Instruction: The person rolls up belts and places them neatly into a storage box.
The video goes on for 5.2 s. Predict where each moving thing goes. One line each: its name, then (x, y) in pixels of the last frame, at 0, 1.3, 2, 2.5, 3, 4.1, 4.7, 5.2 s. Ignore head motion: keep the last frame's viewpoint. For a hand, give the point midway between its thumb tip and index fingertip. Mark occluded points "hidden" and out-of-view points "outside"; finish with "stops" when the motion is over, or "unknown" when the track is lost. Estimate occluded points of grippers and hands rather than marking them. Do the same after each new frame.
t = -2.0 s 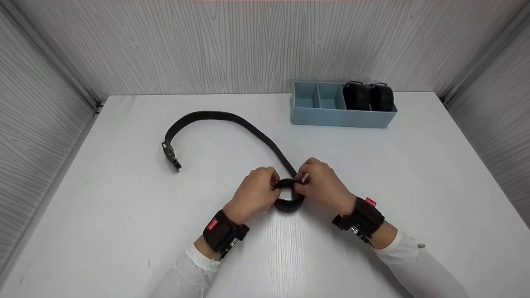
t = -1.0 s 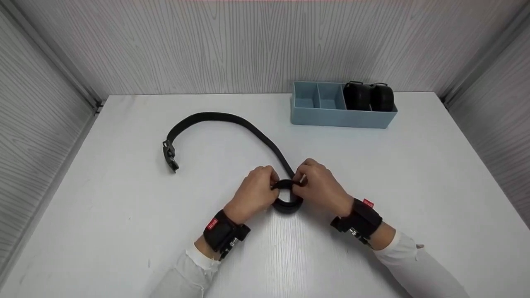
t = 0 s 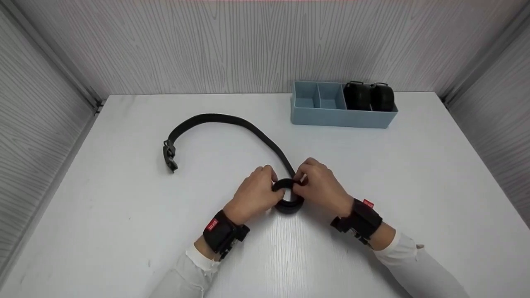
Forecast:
black belt with buckle: (267, 142) (272, 144) (273, 145) (274, 149) (275, 151) (277, 158) (277, 161) (278, 162)

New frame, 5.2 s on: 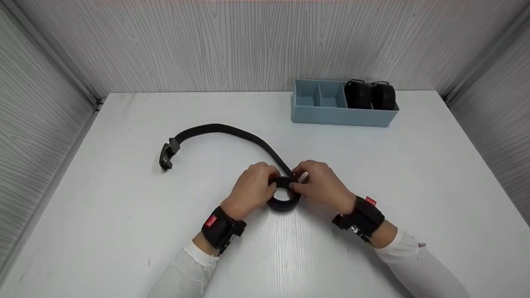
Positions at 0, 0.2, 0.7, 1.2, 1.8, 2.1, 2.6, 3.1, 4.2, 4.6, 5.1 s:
black belt with buckle: (278, 161) (279, 163) (280, 166) (282, 166) (282, 168) (283, 167) (285, 170) stops
left hand: (273, 179) (276, 178) (271, 185) (271, 178) (273, 182) (270, 182) (274, 176) (273, 183) (275, 170) stops

